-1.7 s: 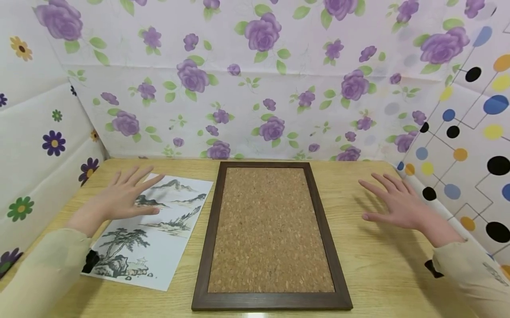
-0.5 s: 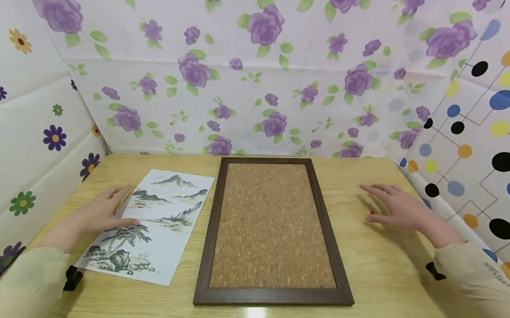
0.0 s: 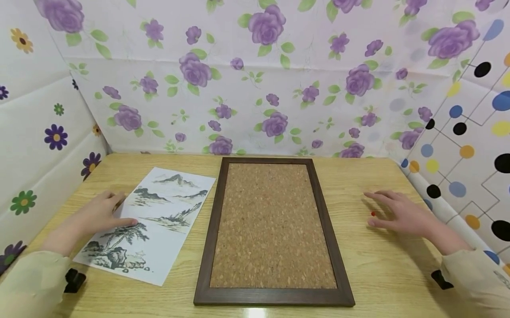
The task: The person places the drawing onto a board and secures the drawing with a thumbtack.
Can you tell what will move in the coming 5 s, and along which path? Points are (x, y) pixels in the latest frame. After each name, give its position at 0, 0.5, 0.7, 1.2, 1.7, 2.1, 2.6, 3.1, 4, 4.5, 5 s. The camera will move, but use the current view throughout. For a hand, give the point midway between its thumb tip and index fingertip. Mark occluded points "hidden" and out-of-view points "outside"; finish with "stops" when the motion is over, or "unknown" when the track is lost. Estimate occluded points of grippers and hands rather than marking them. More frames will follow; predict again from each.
landscape drawing on white paper: (152, 220) (151, 219) (151, 220) (151, 220) (151, 219) (152, 214) (153, 196) (178, 182) (227, 190) (242, 196) (256, 206)
left hand: (133, 207) (131, 211) (130, 211) (124, 209) (119, 208) (119, 204) (116, 192) (140, 184) (188, 193) (201, 195) (215, 200)

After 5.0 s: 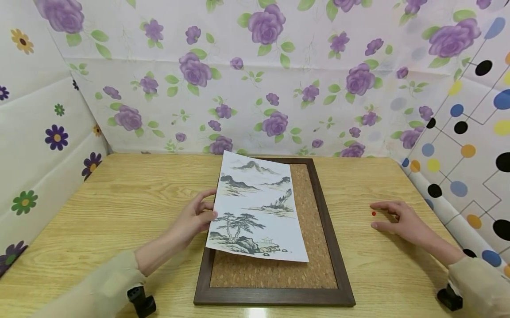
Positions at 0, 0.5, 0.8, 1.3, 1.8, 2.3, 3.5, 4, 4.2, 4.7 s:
landscape drawing on white paper: (257, 206) (263, 211) (267, 212) (269, 211) stops
left hand: (216, 200) (222, 200) (225, 201) (229, 202) (230, 204) stops

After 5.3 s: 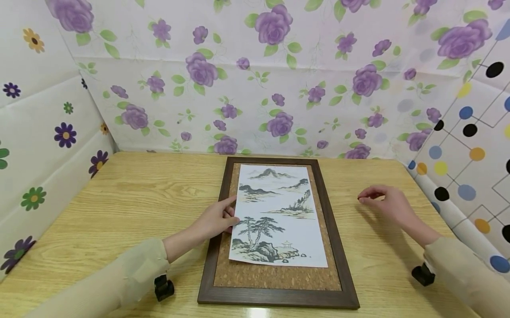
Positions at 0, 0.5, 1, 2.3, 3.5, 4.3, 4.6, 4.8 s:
red thumbtack: (359, 198) (338, 179) (317, 168) (288, 159) (275, 161) (275, 166) stops
right hand: (353, 197) (333, 179) (313, 169) (285, 158) (272, 161) (272, 166) stops

